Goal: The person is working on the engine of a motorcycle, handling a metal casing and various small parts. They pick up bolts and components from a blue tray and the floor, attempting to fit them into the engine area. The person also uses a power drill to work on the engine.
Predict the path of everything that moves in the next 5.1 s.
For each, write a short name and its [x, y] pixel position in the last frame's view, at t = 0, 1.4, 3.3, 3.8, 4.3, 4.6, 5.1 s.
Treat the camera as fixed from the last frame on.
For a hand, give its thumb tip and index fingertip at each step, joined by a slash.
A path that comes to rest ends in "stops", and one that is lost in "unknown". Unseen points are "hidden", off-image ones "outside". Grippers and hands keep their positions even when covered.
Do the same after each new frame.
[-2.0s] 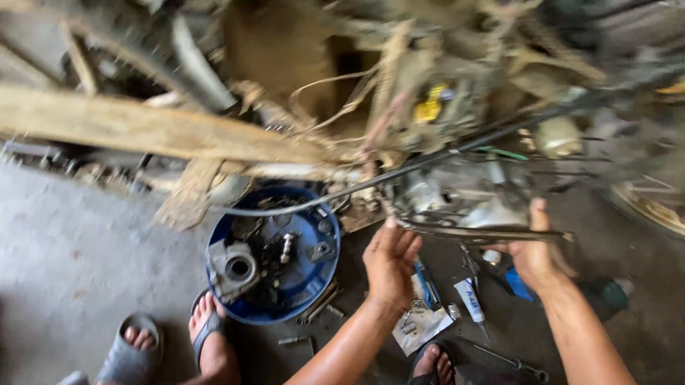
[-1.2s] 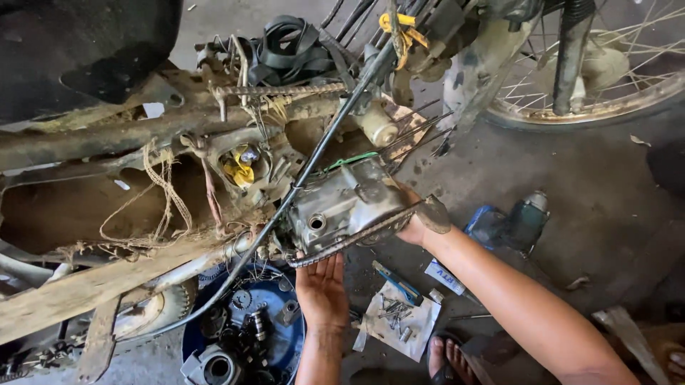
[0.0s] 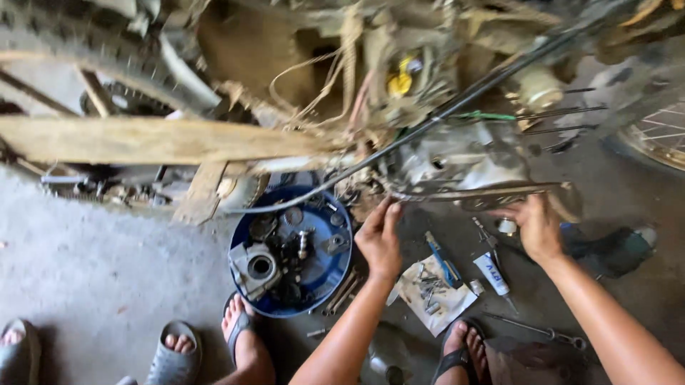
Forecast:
silver metal engine side cover: [460, 166] [489, 190] [460, 187] [457, 190] [502, 187] [511, 182] [535, 182]
left hand: [392, 207]/[387, 198] [588, 175]/[606, 154] unknown
right hand: [532, 191]/[513, 184] [485, 206]/[474, 201] [463, 195]/[458, 186] [478, 196]/[470, 187] [527, 189]/[517, 177] [523, 199]/[517, 175] [523, 191]/[521, 172]

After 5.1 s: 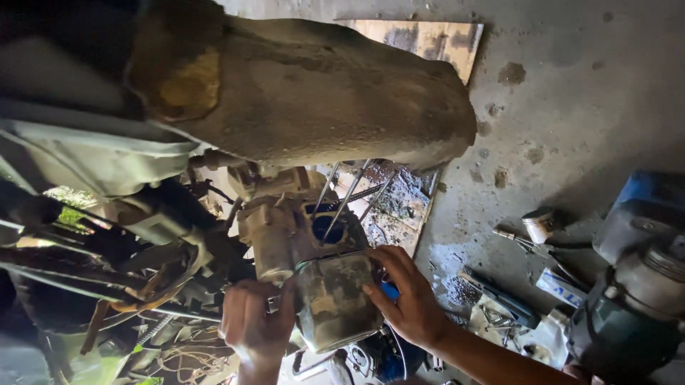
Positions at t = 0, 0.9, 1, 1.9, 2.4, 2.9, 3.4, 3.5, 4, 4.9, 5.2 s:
silver metal engine side cover: [337, 299] [335, 300] [335, 300] [332, 301] [326, 314] [340, 289] [320, 330] [320, 327] [326, 331] [342, 322] [345, 323]
left hand: [288, 279]/[273, 293] [291, 271]/[270, 300] [292, 272]/[270, 299] [289, 273]/[265, 298] [278, 295]/[252, 316] [340, 334]/[356, 319] [317, 333]/[328, 325] [319, 331]/[329, 326] [312, 339]/[323, 327] [323, 333]/[335, 327] [320, 334]/[335, 328]
right hand: [368, 285]/[370, 251] [360, 259]/[360, 249] [354, 259]/[356, 250] [352, 346]/[359, 286] [362, 353]/[351, 285] [371, 331]/[344, 287] [299, 379]/[310, 324] [300, 374]/[309, 324] [323, 354]/[329, 311] [362, 330]/[361, 302] [379, 313]/[377, 292]

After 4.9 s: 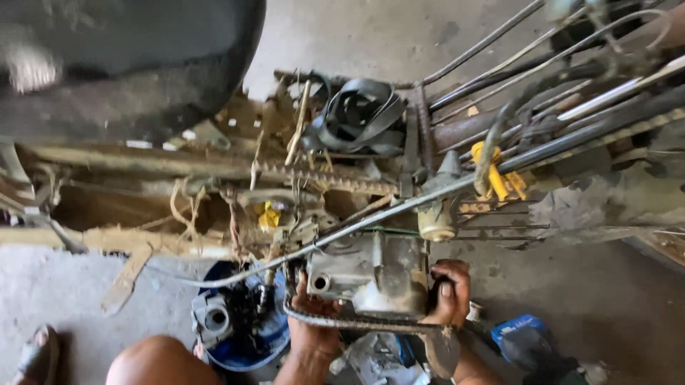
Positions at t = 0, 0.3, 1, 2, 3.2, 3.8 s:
silver metal engine side cover: [369, 276] [370, 278] [369, 276] [371, 267] [358, 264] [355, 277]
left hand: [300, 278]/[317, 278] [299, 277]/[318, 280] [301, 274]/[317, 273] [304, 270]/[320, 264] [296, 270]/[313, 258] [296, 265]/[302, 288]
right hand: [446, 284]/[438, 268] [455, 280]/[446, 268] [459, 275]/[453, 268] [443, 276]/[434, 259] [394, 287]/[389, 268] [384, 315]/[396, 275]

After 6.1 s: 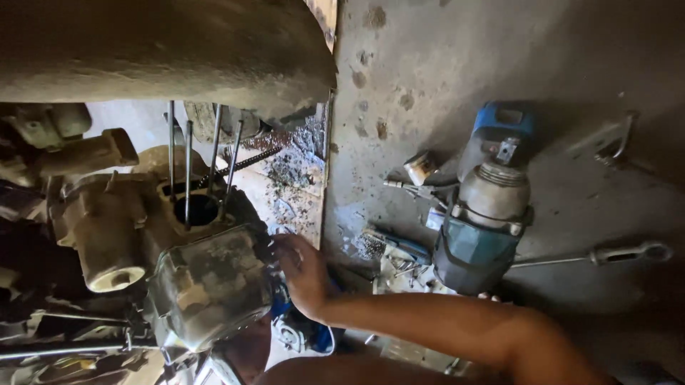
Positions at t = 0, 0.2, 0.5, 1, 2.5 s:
silver metal engine side cover: [212, 291] [213, 293] [222, 295] [218, 304] [219, 296]

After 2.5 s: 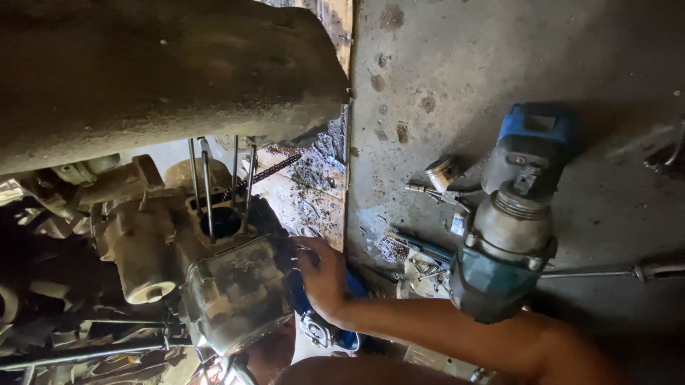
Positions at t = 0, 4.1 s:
left hand: [243, 340]/[256, 319] outside/[258, 367]
right hand: [301, 256]/[293, 241] [253, 292]/[291, 239]

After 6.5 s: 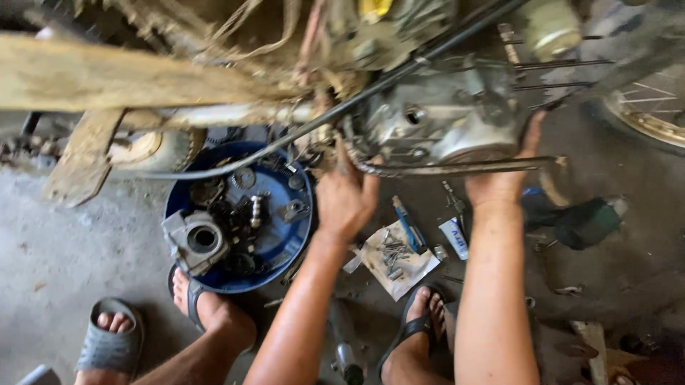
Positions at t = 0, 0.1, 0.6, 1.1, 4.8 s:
left hand: [377, 159]/[337, 135] [376, 163]/[344, 142] [379, 169]/[355, 149] [373, 180]/[366, 177] [375, 131]/[402, 75]
right hand: [545, 118]/[502, 98] [544, 117]/[498, 100] [553, 117]/[497, 100] [552, 131]/[508, 101] unknown

